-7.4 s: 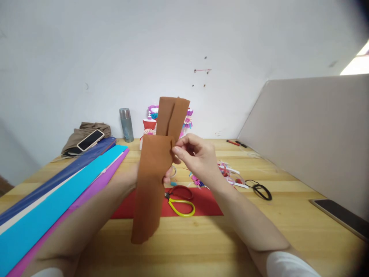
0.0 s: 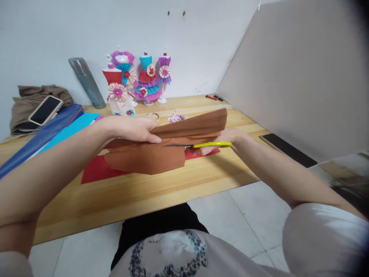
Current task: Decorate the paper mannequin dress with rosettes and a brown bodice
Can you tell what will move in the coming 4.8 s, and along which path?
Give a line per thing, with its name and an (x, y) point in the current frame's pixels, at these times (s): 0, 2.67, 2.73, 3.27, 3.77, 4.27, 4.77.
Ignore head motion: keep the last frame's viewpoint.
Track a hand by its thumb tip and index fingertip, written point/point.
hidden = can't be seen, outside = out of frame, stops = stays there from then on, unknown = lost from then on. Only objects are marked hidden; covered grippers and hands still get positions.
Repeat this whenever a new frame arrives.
large brown crepe paper sheet: (163, 141) hidden hidden (170, 138) (145, 99) (126, 87) (127, 91)
scissors with yellow and red handles: hidden (194, 148) (194, 148) (196, 145) (200, 138) (183, 142) (178, 140)

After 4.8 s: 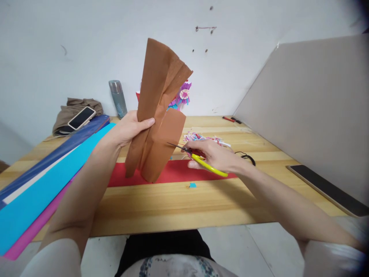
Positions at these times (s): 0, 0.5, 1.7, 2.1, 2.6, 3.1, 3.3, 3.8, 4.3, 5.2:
right hand: (183, 165)/(194, 159) (184, 165)/(193, 159) (186, 164)/(196, 161) (184, 165)/(196, 162) (185, 167)/(195, 161) (182, 167)/(184, 163) (182, 168)/(182, 164) (180, 165)/(182, 163) stops

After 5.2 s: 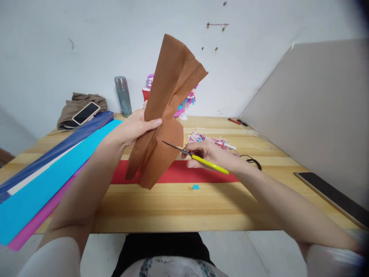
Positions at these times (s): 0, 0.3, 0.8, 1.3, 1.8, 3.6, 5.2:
large brown crepe paper sheet: (164, 112) (164, 111) (165, 110) (165, 111) (165, 111) (182, 121) (183, 125)
scissors with yellow and red handles: (198, 158) (197, 158) (198, 158) (196, 157) (195, 157) (211, 150) (203, 149)
left hand: (166, 120)/(168, 116) (165, 121)/(164, 119) (167, 121)/(169, 113) (169, 122)/(170, 116) (168, 122)/(170, 112) (178, 133)/(173, 134) (180, 138)/(180, 140)
right hand: (183, 170)/(189, 163) (182, 169)/(189, 162) (184, 168)/(189, 163) (183, 168)/(184, 163) (180, 169)/(185, 163) (198, 162)/(191, 154) (195, 163)/(190, 162)

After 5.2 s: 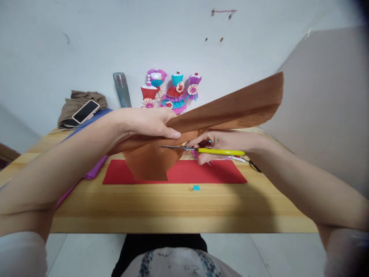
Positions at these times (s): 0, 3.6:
large brown crepe paper sheet: (183, 126) (58, 126)
scissors with yellow and red handles: (205, 151) (194, 175)
left hand: (180, 140)/(180, 141) (57, 124)/(60, 109)
right hand: (195, 167)/(191, 164) (181, 163)/(174, 157)

